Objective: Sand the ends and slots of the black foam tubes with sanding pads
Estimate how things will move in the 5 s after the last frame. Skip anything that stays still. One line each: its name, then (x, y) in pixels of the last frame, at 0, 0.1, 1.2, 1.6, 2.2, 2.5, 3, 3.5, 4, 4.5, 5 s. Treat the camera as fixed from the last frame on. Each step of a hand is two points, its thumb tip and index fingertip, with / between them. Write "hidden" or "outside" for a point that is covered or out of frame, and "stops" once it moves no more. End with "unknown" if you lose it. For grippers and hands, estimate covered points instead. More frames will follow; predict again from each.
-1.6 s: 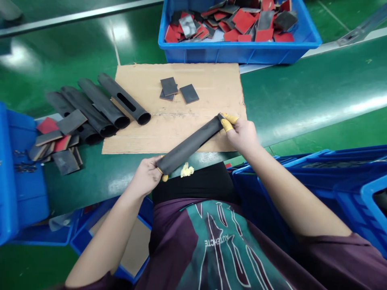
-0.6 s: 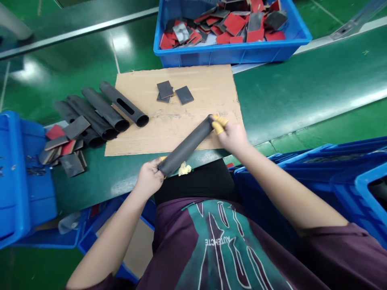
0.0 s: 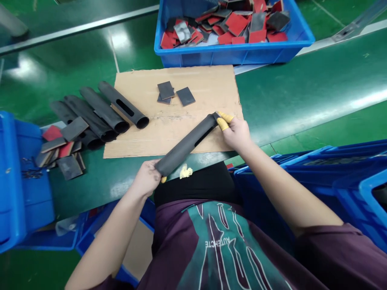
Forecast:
dull black slotted tube: (187, 145) (187, 147) (191, 155) (189, 154) (185, 155) (181, 155) (178, 157) (173, 137) (185, 125) (173, 120) (139, 102)
black and red sanding pad: (217, 118) (217, 120) (201, 146) (215, 130) (211, 130) (205, 138) (220, 118) (219, 119) (219, 120) (245, 115) (246, 112)
left hand: (163, 173)/(169, 171) (164, 174)/(170, 171) (160, 179)/(161, 169) (167, 177)/(166, 158) (162, 182)/(158, 155) (155, 181)/(159, 171) (154, 181)/(156, 175) (145, 134)/(138, 133) (186, 112)/(185, 109) (203, 135)/(202, 129) (166, 114)/(160, 111)
right hand: (212, 128)/(207, 120) (212, 129)/(207, 121) (205, 146)/(201, 137) (213, 138)/(209, 131) (211, 140)/(208, 132) (207, 144)/(203, 135) (215, 122)/(212, 117) unknown

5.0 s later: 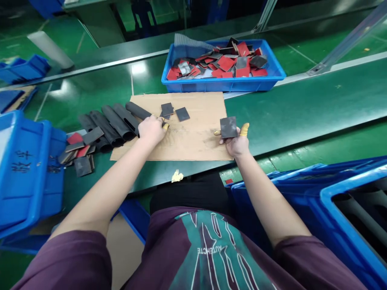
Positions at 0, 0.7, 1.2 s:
dull black slotted tube: (145, 117) (129, 121) (129, 121)
black and red sanding pad: (229, 127) (219, 133) (131, 154)
left hand: (166, 126)/(162, 124) (109, 179)/(110, 178) (108, 182)/(111, 178)
right hand: (248, 122)/(221, 128) (220, 128)/(219, 133) (147, 140)/(123, 158)

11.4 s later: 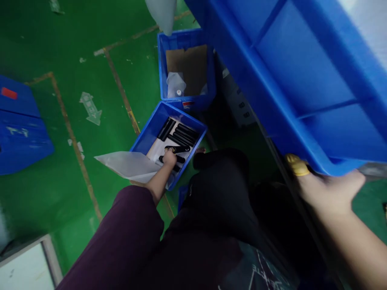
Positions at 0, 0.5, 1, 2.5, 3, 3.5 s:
bunch of black slotted tubes: (175, 155) (135, 168) (94, 248) hidden hidden hidden
left hand: (178, 153)/(173, 150) (109, 176)/(99, 167) (92, 230)/(91, 224) unknown
right hand: (284, 153)/(291, 155) (284, 159)/(292, 169) (282, 159)/(283, 162) outside outside unknown

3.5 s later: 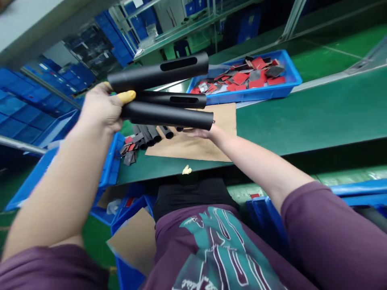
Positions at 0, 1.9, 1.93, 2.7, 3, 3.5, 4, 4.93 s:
bunch of black slotted tubes: (166, 109) (196, 143) (195, 143) (195, 143) (195, 141) (192, 144) (203, 145) (208, 110)
glossy black slotted tube: (158, 72) (180, 127) (180, 128) (179, 128) (177, 128) (175, 131) (174, 138) (186, 146)
left hand: (137, 98)/(126, 84) (172, 142)/(165, 144) (172, 142)/(165, 144) (172, 139)/(167, 140) (171, 141)/(167, 141) (167, 145)/(165, 145) (157, 145)/(158, 147) (169, 146)/(169, 150)
right hand: (192, 116)/(182, 120) (216, 124)/(213, 123) (216, 125)/(214, 123) (208, 145)/(215, 124) (209, 139)/(212, 121) (204, 140)/(209, 126) (213, 137)/(220, 127) (220, 108)/(225, 102)

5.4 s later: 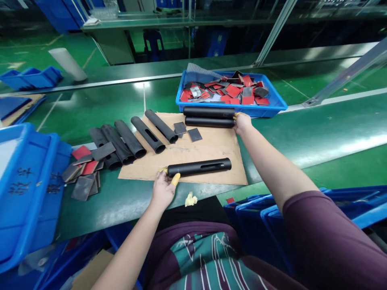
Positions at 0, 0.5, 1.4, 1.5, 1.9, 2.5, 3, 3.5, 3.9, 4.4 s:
glossy black slotted tube: hidden hidden (199, 170) (195, 170) (190, 171) (165, 168) (186, 173) (185, 173) (187, 177) (193, 183)
black and red sanding pad: (195, 135) (195, 135) (209, 155) (212, 158) (233, 158) (233, 166) (254, 166) (250, 167) (233, 166) (220, 176)
right hand: (231, 114)/(234, 110) (200, 132)/(201, 127) (209, 170)/(221, 141) (210, 175)/(225, 147) (246, 159)/(231, 158) (232, 170)/(233, 163) (258, 170)/(250, 162) (250, 163)/(237, 160) (226, 172)/(227, 161) (215, 181)/(212, 175)

